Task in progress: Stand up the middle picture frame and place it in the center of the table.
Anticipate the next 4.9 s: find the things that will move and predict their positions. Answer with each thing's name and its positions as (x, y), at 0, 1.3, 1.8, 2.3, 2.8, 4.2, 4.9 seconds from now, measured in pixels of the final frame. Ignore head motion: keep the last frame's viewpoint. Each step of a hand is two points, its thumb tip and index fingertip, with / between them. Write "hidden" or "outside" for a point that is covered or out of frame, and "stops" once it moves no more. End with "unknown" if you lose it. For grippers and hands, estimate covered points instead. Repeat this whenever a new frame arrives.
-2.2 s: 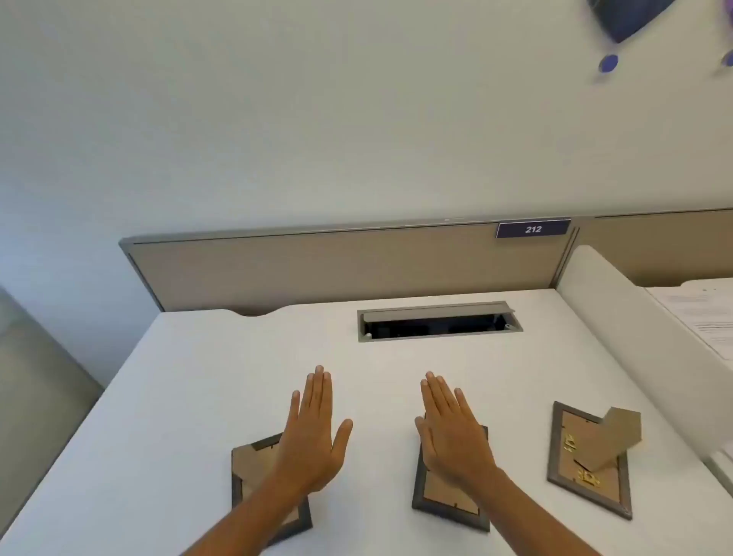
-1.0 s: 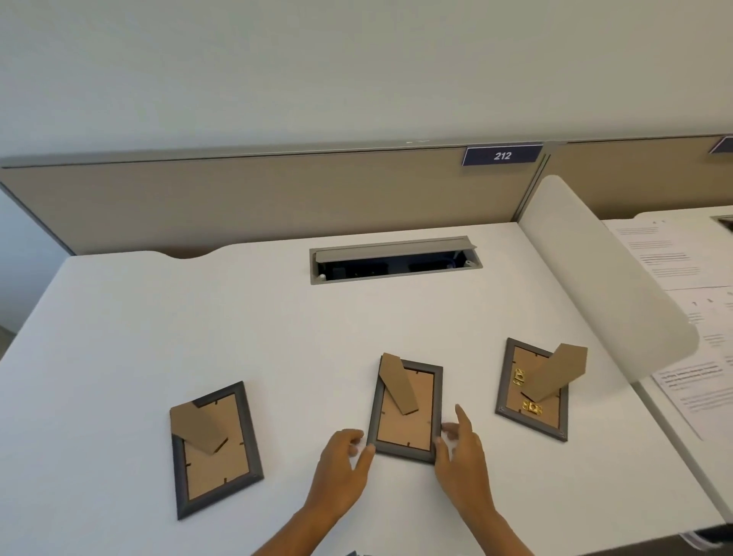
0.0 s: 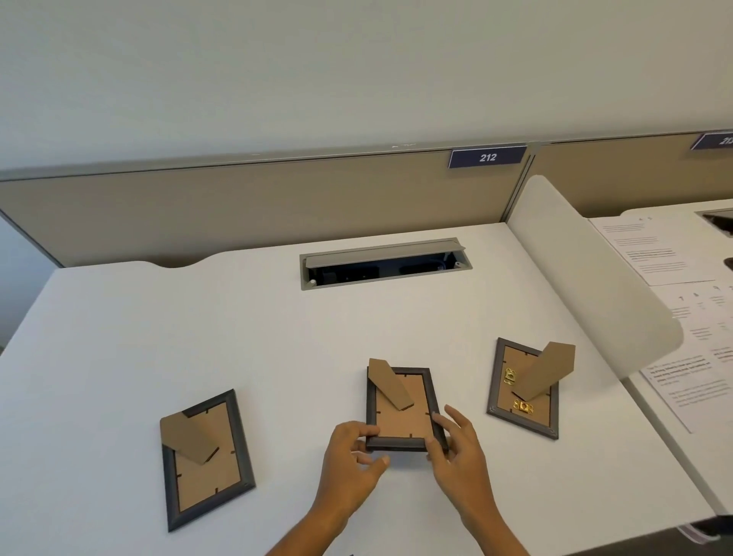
black picture frame with birthday print: (404, 408) (412, 431) (412, 432) (390, 382) (387, 388) (417, 385) (419, 386)
left hand: (392, 455)/(378, 428) (371, 349)/(372, 338) (373, 350)/(369, 332) (370, 337)/(378, 348) (368, 372)/(361, 342) (380, 329)/(395, 331) (389, 331)/(407, 334)
right hand: (428, 439)/(433, 414) (459, 357)/(454, 351) (458, 359)/(456, 352) (391, 399)/(405, 376) (372, 436)/(400, 385) (429, 382)/(424, 369) (437, 375)/(426, 375)

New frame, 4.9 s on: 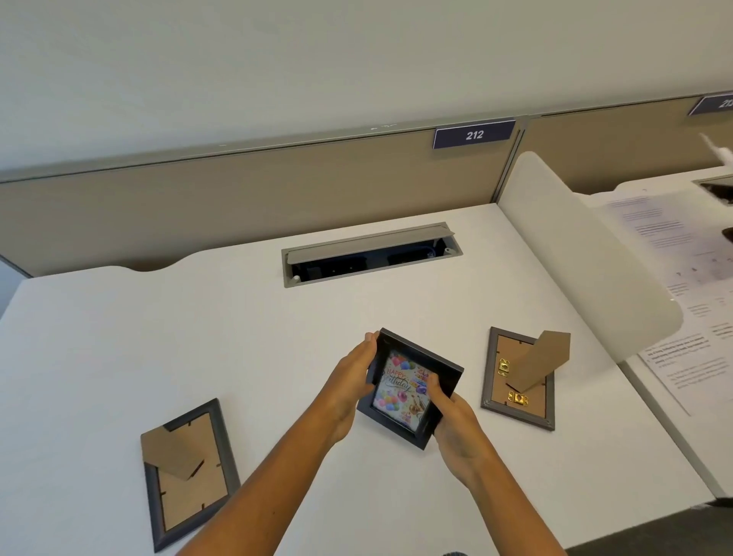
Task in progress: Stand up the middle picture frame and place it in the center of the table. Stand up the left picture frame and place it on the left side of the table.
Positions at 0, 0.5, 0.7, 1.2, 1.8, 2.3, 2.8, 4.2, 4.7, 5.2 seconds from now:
brown picture frame with donut print: (190, 472) (190, 472) (190, 472) (190, 472) (190, 472) (190, 472) (190, 472) (158, 462) (184, 475) (196, 473)
left hand: (372, 334)/(391, 335) (370, 338)/(386, 339) (370, 341)/(389, 343) (361, 362)/(361, 361) (294, 469)/(275, 433) (243, 510)/(213, 466) (176, 526)/(147, 503) (104, 458)/(92, 453) (103, 423)/(129, 435) (116, 413)/(141, 427)
right hand: (425, 377)/(415, 375) (423, 382)/(413, 381) (424, 383)/(414, 382) (414, 399)/(422, 385) (413, 465)/(463, 407) (335, 464)/(357, 395) (233, 483)/(252, 433) (182, 425)/(176, 422) (198, 383)/(198, 405) (213, 380)/(218, 407)

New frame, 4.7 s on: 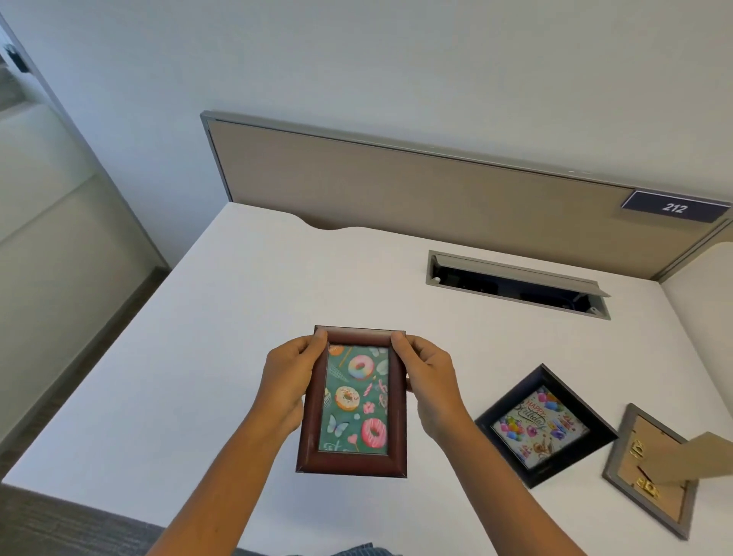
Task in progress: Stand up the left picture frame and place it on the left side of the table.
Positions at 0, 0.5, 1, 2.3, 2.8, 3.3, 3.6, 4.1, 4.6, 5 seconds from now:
brown picture frame with donut print: (355, 400) (371, 403) (362, 384) (352, 394) (342, 390) (344, 372) (342, 362) (342, 358) (352, 368) (360, 368)
left hand: (324, 331)/(336, 349) (342, 327)/(354, 346) (326, 323)/(348, 334) (285, 317)/(317, 348) (279, 319)/(310, 346) (302, 303)/(328, 333) (313, 298)/(332, 329) (323, 294)/(334, 324) (334, 294)/(344, 321) (348, 293)/(353, 321)
right hand: (398, 332)/(386, 349) (419, 334)/(405, 358) (401, 363)/(395, 368) (375, 428)/(379, 385) (382, 408)/(402, 362) (361, 416)/(388, 363) (358, 409)/(378, 365) (350, 389)/(365, 364) (360, 384)/(369, 365) (371, 382)/(374, 370)

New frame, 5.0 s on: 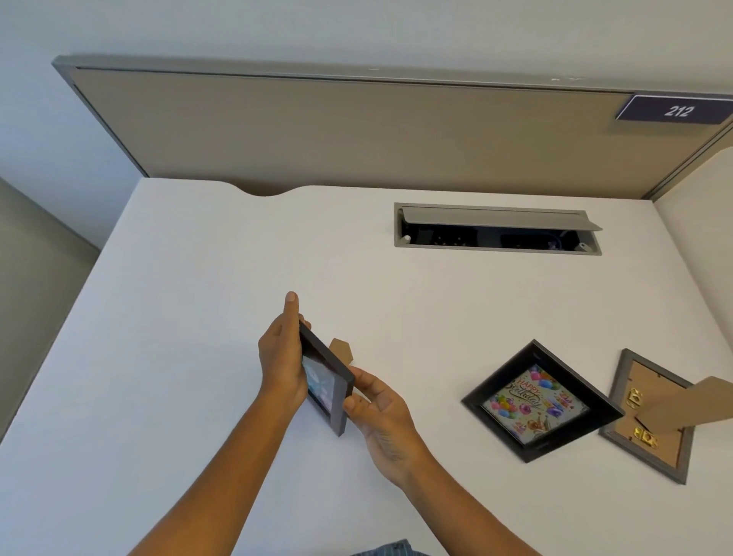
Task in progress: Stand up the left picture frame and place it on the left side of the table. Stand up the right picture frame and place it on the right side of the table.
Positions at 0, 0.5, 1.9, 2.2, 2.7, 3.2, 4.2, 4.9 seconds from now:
black picture frame with flower vase print: (649, 415) (649, 415) (649, 415) (649, 415) (649, 415) (655, 413) (715, 427) outside
left hand: (292, 296)/(305, 327) (307, 301)/(313, 335) (516, 477)/(500, 421) (649, 530)/(670, 492) (659, 472)/(623, 417) (660, 449)/(630, 412) outside/(715, 387) outside
right hand: (335, 402)/(342, 374) (354, 398)/(355, 375) (576, 483)/(583, 454) (625, 472)/(652, 445) (644, 455)/(684, 422) (634, 454)/(676, 424) outside outside

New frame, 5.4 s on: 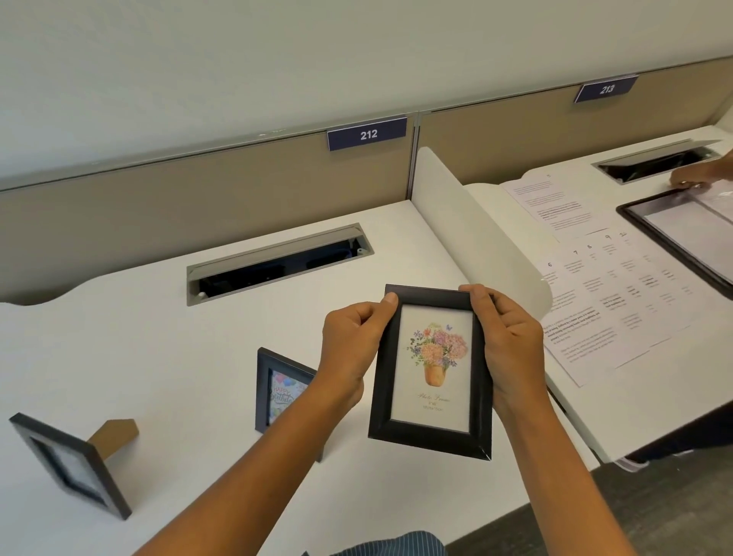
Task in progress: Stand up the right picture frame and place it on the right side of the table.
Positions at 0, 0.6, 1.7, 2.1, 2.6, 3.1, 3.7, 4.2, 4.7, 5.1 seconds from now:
black picture frame with flower vase print: (433, 370) (437, 348) (431, 342) (426, 343) (419, 347) (416, 348) (414, 354) (420, 355) (424, 361) (420, 362)
left hand: (387, 295)/(396, 314) (396, 295)/(408, 314) (403, 328)/(394, 311) (403, 327)/(392, 310) (399, 331)/(388, 311) (396, 331)/(383, 312) (396, 336)/(384, 319) (401, 327)/(386, 320) (400, 315)/(412, 331) (397, 309)/(406, 327)
right hand: (484, 285)/(467, 287) (476, 306)/(468, 299) (436, 374)/(463, 323) (437, 372)/(465, 333) (429, 387)/(473, 327) (459, 388)/(470, 331) (474, 341)/(488, 305) (436, 374)/(438, 328) (456, 332)/(432, 336) (448, 329)/(424, 340)

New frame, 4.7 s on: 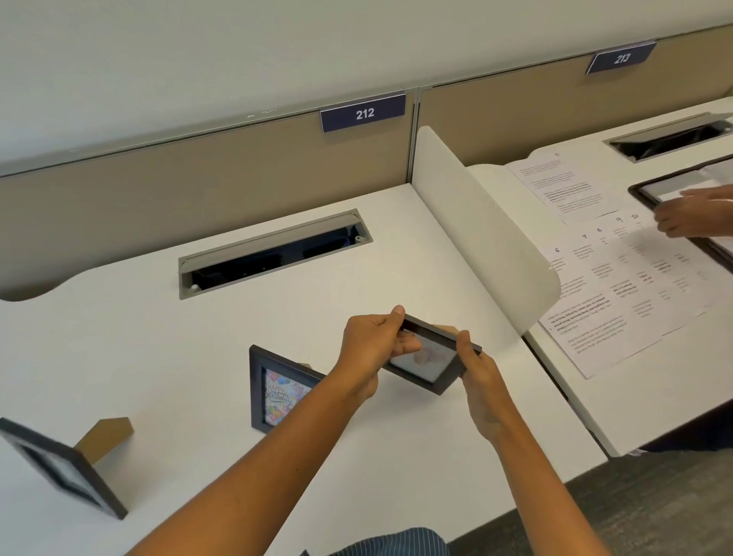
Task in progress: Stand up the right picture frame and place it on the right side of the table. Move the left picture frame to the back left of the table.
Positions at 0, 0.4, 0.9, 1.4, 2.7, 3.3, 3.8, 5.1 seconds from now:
black picture frame with flower vase print: (425, 354) (420, 355) (418, 357) (419, 356) (449, 341) stops
left hand: (398, 310)/(411, 327) (396, 303)/(405, 322) (392, 301)/(397, 317) (393, 302)/(385, 318) (185, 336)/(155, 285) outside outside outside/(33, 447)
right hand: (458, 328)/(433, 330) (449, 324)/(424, 335) (440, 320)/(423, 331) (441, 321)/(428, 333) (292, 334)/(334, 274) (57, 430)/(94, 349) outside/(30, 382) (49, 433)/(70, 444)

